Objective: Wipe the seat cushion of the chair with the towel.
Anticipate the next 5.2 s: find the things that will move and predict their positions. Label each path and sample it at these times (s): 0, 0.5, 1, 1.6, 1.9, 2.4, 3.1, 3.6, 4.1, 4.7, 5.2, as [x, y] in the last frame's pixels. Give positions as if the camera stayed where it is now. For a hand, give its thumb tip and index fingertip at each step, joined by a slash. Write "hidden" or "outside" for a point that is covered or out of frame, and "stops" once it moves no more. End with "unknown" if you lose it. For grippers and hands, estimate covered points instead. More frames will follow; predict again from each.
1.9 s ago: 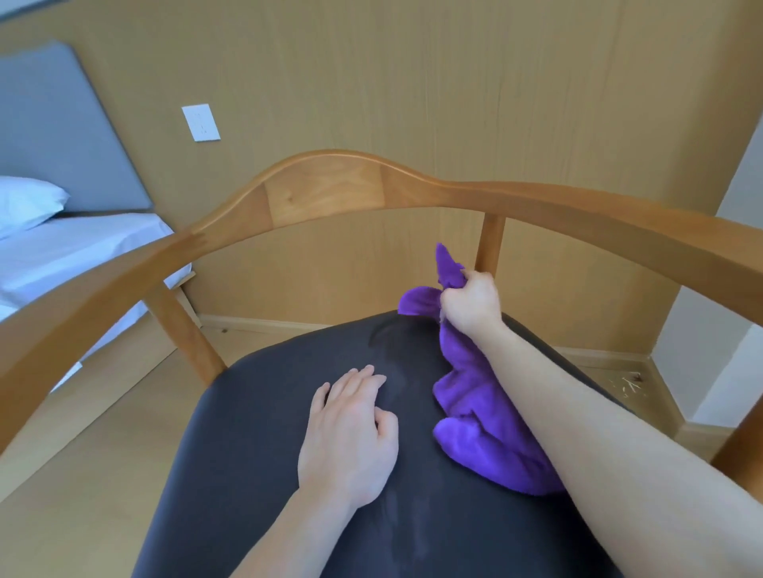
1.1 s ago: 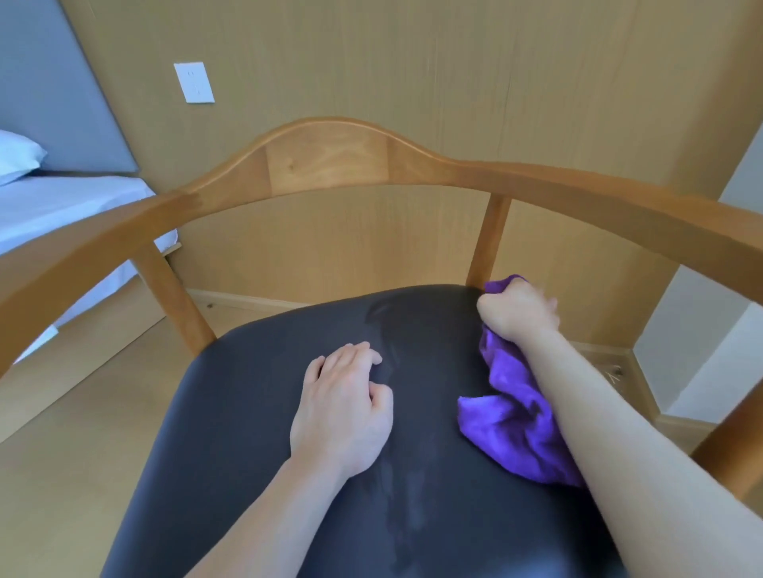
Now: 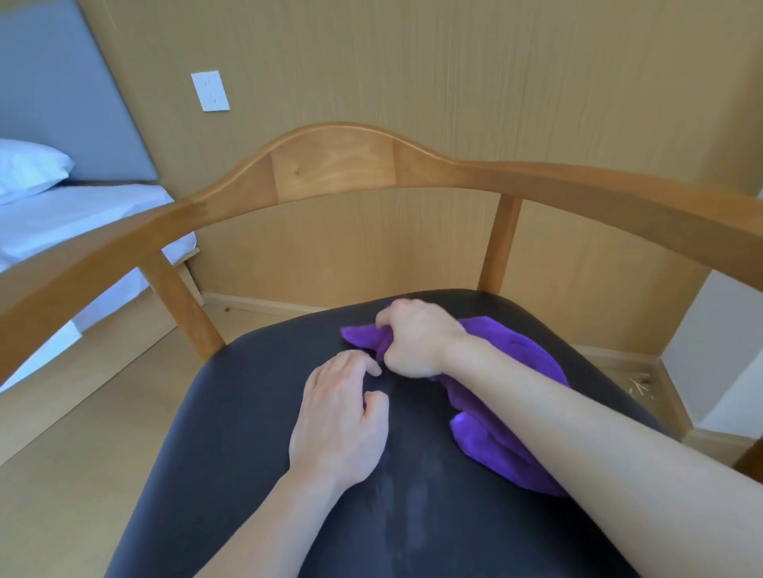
purple towel: [489, 411] [463, 380] [491, 409] [495, 381] [497, 413] [471, 379] [478, 360] [479, 364] [429, 375] [429, 376] [453, 381]
left hand: [365, 391]/[384, 370] [358, 390]/[372, 378] [360, 398]/[364, 393] [354, 397]/[360, 393] [352, 399]/[358, 394] [354, 395]/[365, 377] [354, 398]/[366, 396] [285, 423]/[291, 378] [280, 419]/[284, 378] [269, 424]/[275, 376] [259, 431]/[271, 379]
right hand: [393, 349]/[381, 345] [417, 288]/[410, 286] [389, 376]/[388, 386] [392, 351]/[367, 350] [431, 369]/[401, 388] [419, 295]/[421, 304] [456, 292]/[449, 294] [455, 291]/[440, 288] [361, 329]/[343, 325] [348, 301]/[330, 290] [330, 425]/[328, 432]

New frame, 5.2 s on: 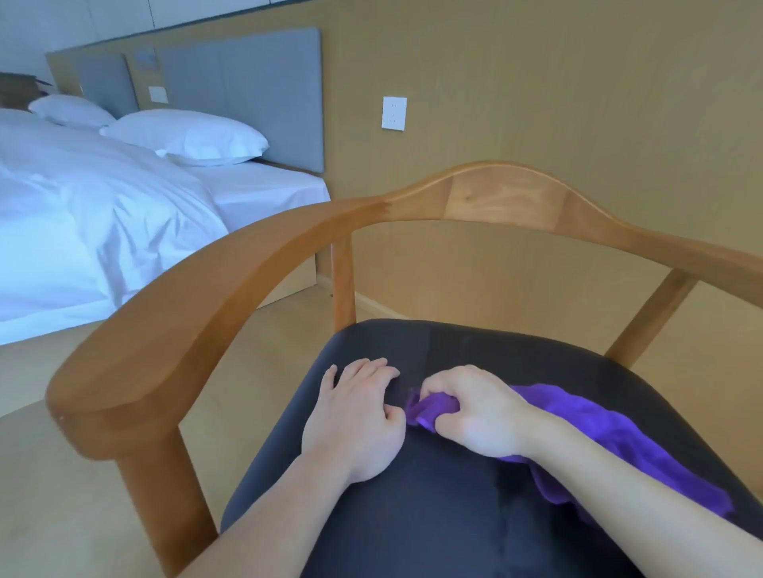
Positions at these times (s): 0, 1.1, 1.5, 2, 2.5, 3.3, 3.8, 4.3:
purple towel: [584, 429] [558, 420] [650, 490] [699, 540] outside [617, 517] [595, 557] [602, 542]
left hand: [384, 402]/[399, 363] [381, 395]/[396, 360] [379, 400]/[396, 367] [374, 402]/[394, 405] [369, 402]/[384, 409] [352, 401]/[373, 372] [354, 403]/[379, 383] [355, 404]/[379, 383]
right hand: [449, 421]/[444, 427] [521, 338]/[499, 335] [500, 457]/[468, 441] [538, 493]/[533, 485] outside [465, 531]/[439, 510] [608, 536]/[528, 495] outside/[409, 526]

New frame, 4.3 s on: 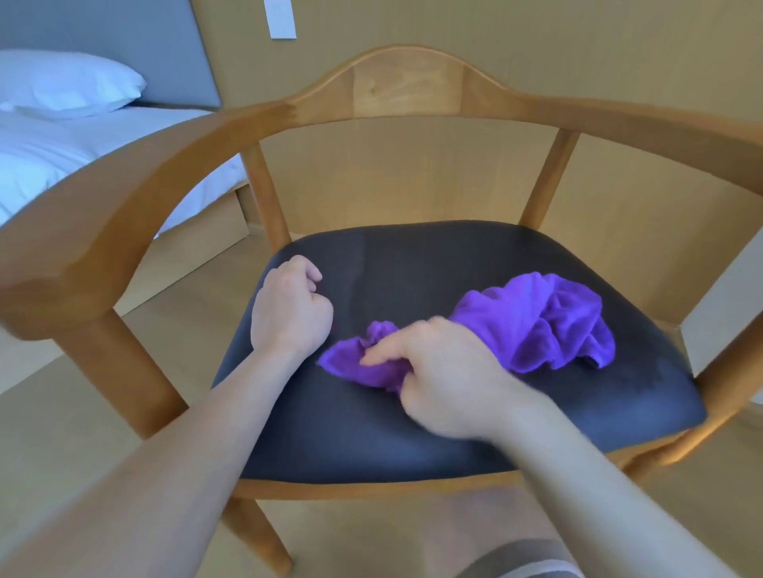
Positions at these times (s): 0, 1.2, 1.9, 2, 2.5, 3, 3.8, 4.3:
purple towel: [501, 328] [544, 381] [529, 377] [485, 376] [461, 377] [481, 285] [451, 356] [475, 325]
left hand: [302, 302]/[319, 279] [303, 303]/[320, 280] [301, 301]/[319, 282] [299, 301]/[319, 283] [295, 311]/[318, 299] [278, 320]/[302, 308] [286, 326]/[308, 307] [288, 318]/[308, 293]
right hand: [417, 380]/[362, 367] [503, 463]/[460, 448] [531, 475]/[479, 450] [430, 461]/[384, 440] [345, 470]/[329, 455] [374, 242]/[372, 248] [368, 475]/[376, 473] [404, 262]/[412, 260]

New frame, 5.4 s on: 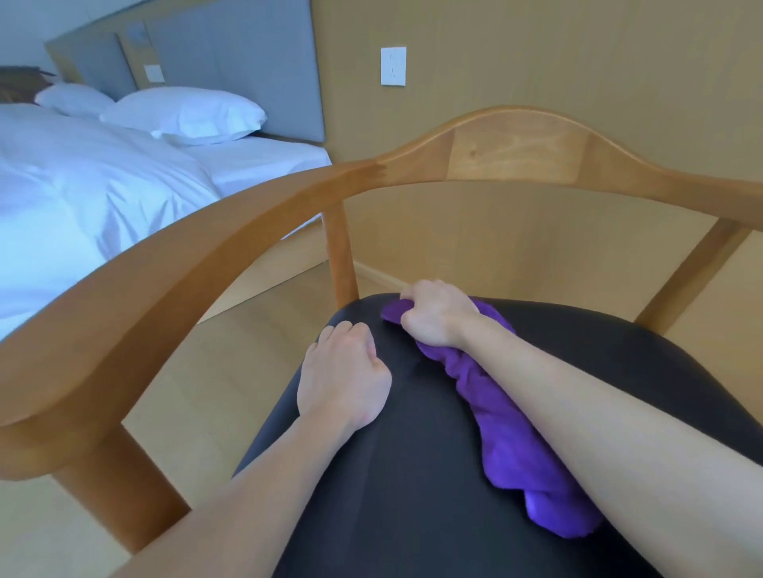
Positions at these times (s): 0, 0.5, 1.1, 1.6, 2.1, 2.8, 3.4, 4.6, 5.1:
purple towel: [501, 423] [542, 406] [498, 388] [528, 383] [493, 372] [508, 404] [449, 371] [456, 377] [418, 362]
left hand: [358, 355]/[370, 359] [347, 350]/[366, 360] [347, 348]/[366, 361] [343, 355]/[354, 367] [320, 385]/[328, 393] [323, 387]/[325, 398] [314, 383]/[323, 394] [318, 385]/[322, 396] [316, 377]/[319, 393]
right hand: [417, 319]/[413, 324] [476, 262]/[458, 265] [416, 293]/[417, 302] [432, 424]/[438, 414] [430, 258]/[422, 250] [409, 359]/[411, 364] [376, 295]/[381, 300] [375, 304]/[355, 309] [337, 316]/[340, 328]

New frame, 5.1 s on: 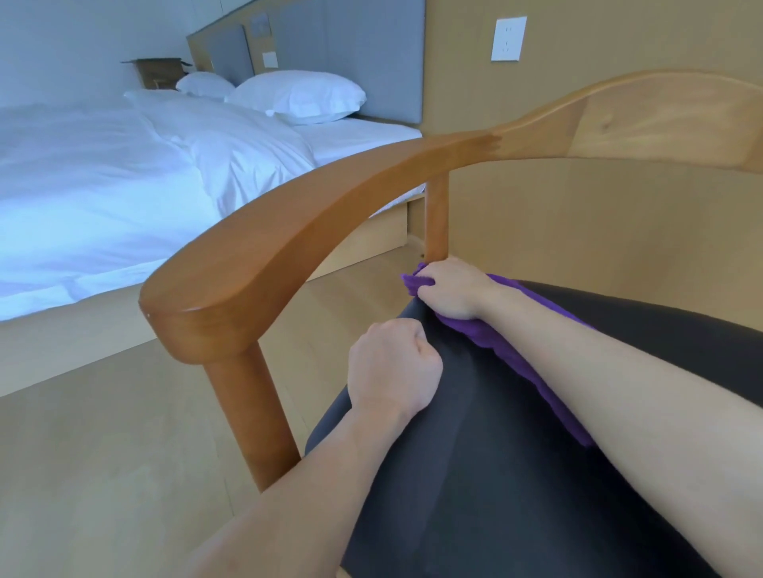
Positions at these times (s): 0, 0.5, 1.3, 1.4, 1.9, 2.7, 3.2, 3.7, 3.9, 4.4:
purple towel: [507, 352] [567, 377] [611, 388] [583, 366] [541, 373] [521, 379] [554, 385] [562, 355] [593, 408] [564, 438]
left hand: [407, 345]/[408, 362] [414, 343]/[417, 362] [412, 342]/[420, 363] [405, 344]/[412, 364] [380, 405]/[381, 418] [376, 393]/[379, 412] [376, 392]/[379, 413] [376, 392]/[377, 413] [384, 385]/[386, 414] [361, 398]/[376, 416]
right hand: [427, 293]/[427, 306] [457, 288]/[420, 291] [508, 308]/[458, 317] [507, 269]/[469, 255] [482, 303]/[451, 284] [437, 295]/[413, 293] [476, 307]/[417, 297] [414, 335]/[399, 332] [437, 418]/[411, 413] [464, 361]/[436, 350]

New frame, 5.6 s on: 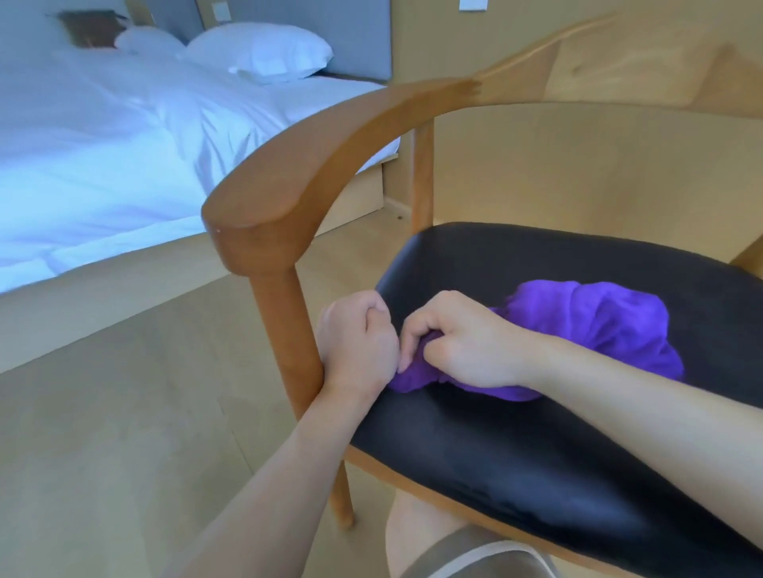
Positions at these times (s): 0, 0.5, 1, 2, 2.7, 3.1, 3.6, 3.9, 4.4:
purple towel: [554, 328] [534, 295] [529, 318] [515, 344] [506, 339] [492, 349] [517, 367] [481, 337] [547, 365]
right hand: [437, 349]/[400, 373] [420, 265]/[379, 239] [368, 341]/[361, 342] [420, 425]/[353, 431] [367, 430]/[327, 390] [414, 481]/[379, 484] [486, 523]/[441, 491] [434, 411]/[366, 393] [551, 454]/[511, 447]

